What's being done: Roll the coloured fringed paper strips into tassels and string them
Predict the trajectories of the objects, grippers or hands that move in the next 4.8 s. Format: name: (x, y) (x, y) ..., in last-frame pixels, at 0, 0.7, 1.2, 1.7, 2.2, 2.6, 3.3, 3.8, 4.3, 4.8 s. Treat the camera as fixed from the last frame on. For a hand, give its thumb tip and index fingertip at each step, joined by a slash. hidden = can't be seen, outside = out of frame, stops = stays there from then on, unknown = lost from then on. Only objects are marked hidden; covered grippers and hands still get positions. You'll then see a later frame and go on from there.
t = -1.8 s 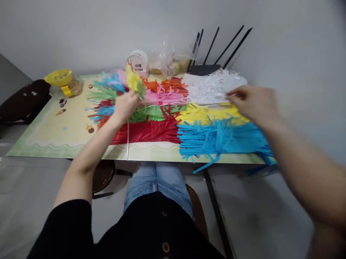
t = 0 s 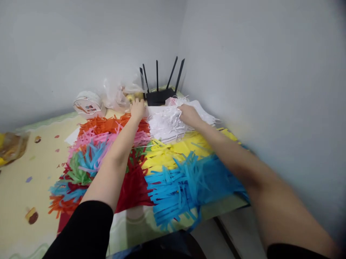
white cardboard envelope with hang slot: hidden hidden hidden hidden (176, 80) (224, 33) (91, 240) outside outside (111, 255)
stack of white fringed paper: (176, 119) (178, 119) (177, 118) (173, 121) (180, 122) (182, 120) (179, 129) stops
left hand: (145, 109)/(145, 106) (152, 113)/(152, 111) (146, 113)/(148, 112) (146, 116)/(147, 114) (161, 139)/(161, 137) (163, 121)/(162, 110) (32, 245)/(24, 213) outside outside (80, 256)/(92, 236)
right hand: (181, 113)/(177, 113) (178, 124)/(173, 122) (173, 129)/(169, 118) unknown

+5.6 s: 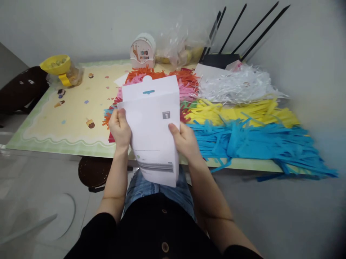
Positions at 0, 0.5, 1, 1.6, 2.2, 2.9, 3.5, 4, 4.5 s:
white cardboard envelope with hang slot: (154, 132) (155, 121) (160, 136) (162, 137) (161, 141) (159, 146) (156, 154) stops
left hand: (125, 108)/(123, 123) (132, 117)/(136, 122) (148, 128)/(147, 120) (140, 120)/(133, 122) (139, 125)/(134, 119) (139, 130)/(134, 132) (149, 132)/(148, 133) (153, 131)/(152, 129) (155, 131)/(154, 129)
right hand: (173, 120)/(169, 126) (172, 125)/(172, 134) (182, 113)/(184, 103) (184, 121)/(191, 121) (183, 121)/(187, 122) (180, 127)/(181, 129) (171, 130)/(173, 124) (161, 130)/(160, 123) (162, 129)/(161, 123)

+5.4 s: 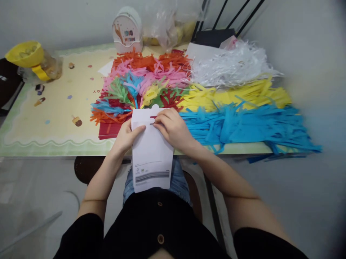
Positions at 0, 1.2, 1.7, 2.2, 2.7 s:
white cardboard envelope with hang slot: (152, 150) (156, 148) (152, 164) (154, 165) (153, 163)
left hand: (148, 127)/(146, 120) (136, 119)/(137, 124) (132, 132)/(138, 133) (146, 130)/(144, 134) (151, 131)/(148, 132)
right hand: (155, 124)/(154, 127) (166, 116)/(163, 111) (166, 126)/(160, 131) (161, 133)/(164, 133) (155, 136)/(161, 134)

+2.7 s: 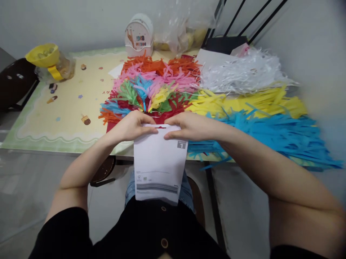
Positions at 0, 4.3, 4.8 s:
white cardboard envelope with hang slot: (159, 164) (140, 150) (141, 151)
right hand: (163, 138)/(170, 136) (163, 132)/(157, 127) (165, 133)/(157, 129)

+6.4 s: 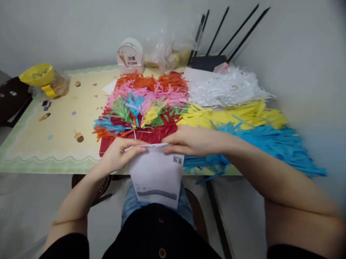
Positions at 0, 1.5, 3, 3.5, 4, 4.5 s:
white cardboard envelope with hang slot: (157, 173) (178, 114) (188, 96) (164, 123) (96, 198) (153, 169)
glossy white sheet: (196, 75) (194, 71) (207, 59) (208, 81) (208, 114) (185, 148)
left hand: (147, 148)/(150, 149) (197, 80)/(193, 83) (201, 64)/(197, 64) unknown
right hand: (163, 152)/(172, 157) (200, 66)/(198, 63) (211, 52)/(210, 45) unknown

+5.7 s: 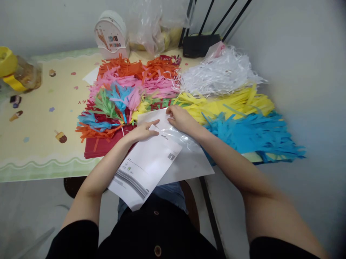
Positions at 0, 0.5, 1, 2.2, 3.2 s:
white cardboard envelope with hang slot: (146, 165) (146, 165) (146, 165) (148, 152) (193, 116)
glossy white sheet: (183, 149) (183, 149) (183, 149) (182, 188) (182, 188)
left hand: (158, 134)/(159, 121) (158, 133)/(159, 122) (158, 134)/(158, 121) (126, 122)/(127, 117) (106, 131)/(109, 129)
right hand: (170, 119)/(166, 115) (170, 119)/(164, 115) (171, 119)/(163, 115) (141, 129)/(145, 103) (198, 101)/(200, 95)

